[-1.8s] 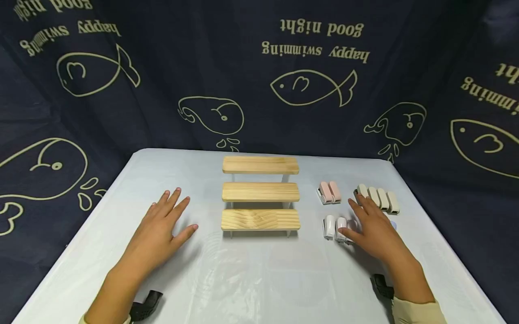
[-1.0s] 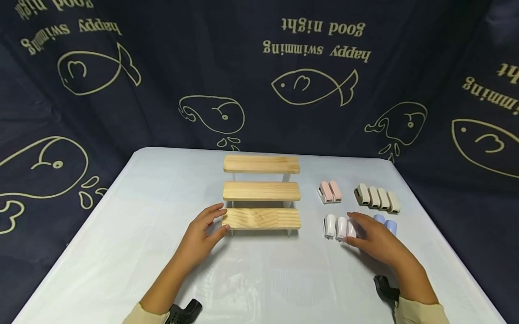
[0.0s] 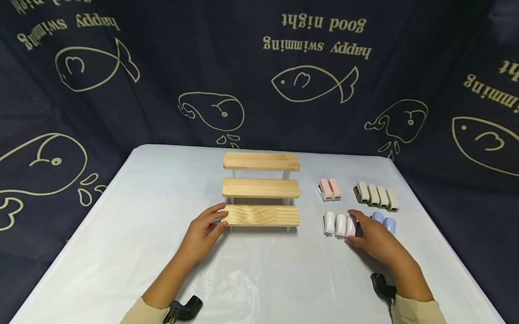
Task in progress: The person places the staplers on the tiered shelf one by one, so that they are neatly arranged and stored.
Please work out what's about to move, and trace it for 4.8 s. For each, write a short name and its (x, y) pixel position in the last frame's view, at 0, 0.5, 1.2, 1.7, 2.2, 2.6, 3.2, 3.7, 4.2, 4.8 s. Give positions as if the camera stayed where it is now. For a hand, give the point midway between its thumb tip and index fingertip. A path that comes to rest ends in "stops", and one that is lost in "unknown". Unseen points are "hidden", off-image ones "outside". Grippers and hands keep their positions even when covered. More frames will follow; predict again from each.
white mini stapler: (350, 226) (350, 227) (352, 221) (341, 210) (314, 190) (286, 173) (258, 159) (237, 156) (229, 153) (231, 153)
right hand: (349, 228) (350, 229) (353, 221) (342, 210) (314, 190) (287, 172) (257, 158) (236, 155) (227, 152) (229, 151)

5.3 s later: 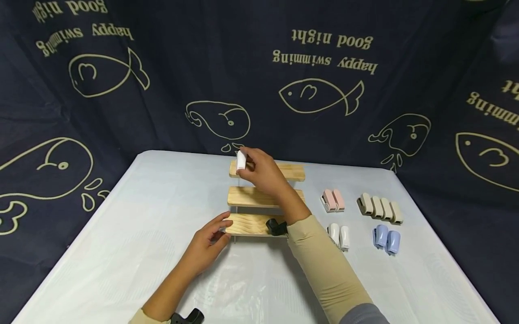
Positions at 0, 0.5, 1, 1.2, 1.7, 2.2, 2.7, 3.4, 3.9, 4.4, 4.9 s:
right hand: (239, 159) (242, 160) (256, 175) (267, 181) (311, 200) (344, 219) (348, 231) (344, 237) (346, 237) (348, 231) (348, 229)

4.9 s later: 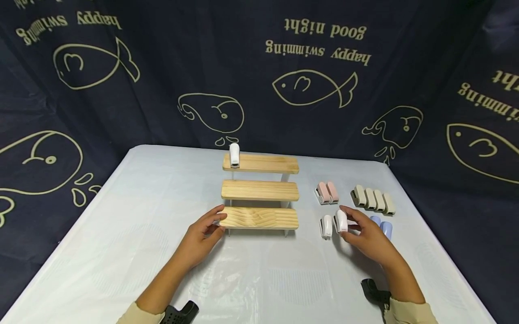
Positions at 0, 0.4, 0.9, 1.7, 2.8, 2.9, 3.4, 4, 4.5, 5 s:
white mini stapler: (341, 221) (337, 218) (323, 203) (290, 178) (256, 162) (255, 161) (248, 157) stops
right hand: (341, 221) (338, 218) (324, 202) (291, 177) (256, 160) (253, 159) (249, 154) stops

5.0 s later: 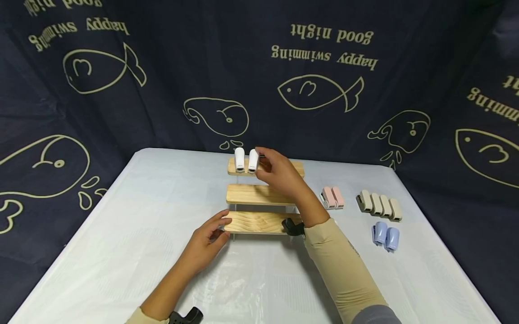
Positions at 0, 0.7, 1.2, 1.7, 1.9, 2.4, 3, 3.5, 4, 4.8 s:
right hand: (256, 159) (258, 161) (256, 160) (255, 159) (257, 160) (277, 177) (324, 206) (336, 221) (334, 230) (335, 232)

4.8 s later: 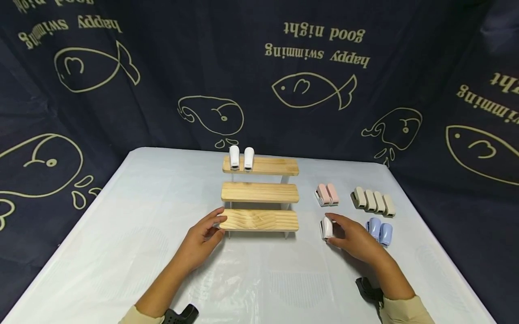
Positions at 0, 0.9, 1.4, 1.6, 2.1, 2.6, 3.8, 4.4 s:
white mini stapler: (326, 228) (325, 223) (325, 216) (321, 211) (314, 198) (303, 185) (268, 163) (261, 160)
right hand: (329, 228) (328, 224) (327, 216) (324, 211) (316, 198) (305, 184) (267, 162) (261, 159)

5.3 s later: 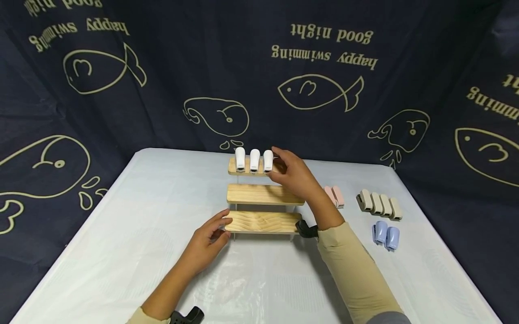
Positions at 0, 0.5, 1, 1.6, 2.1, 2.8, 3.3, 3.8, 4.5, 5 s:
blue mini stapler: (392, 238) (392, 238) (392, 238) (392, 238) (392, 238) (394, 237) (395, 238) (396, 238) (400, 230) (391, 220)
right hand: (270, 161) (291, 173) (334, 195) (385, 216) (398, 229) (393, 238) (394, 238) (394, 239) (398, 230) (391, 219)

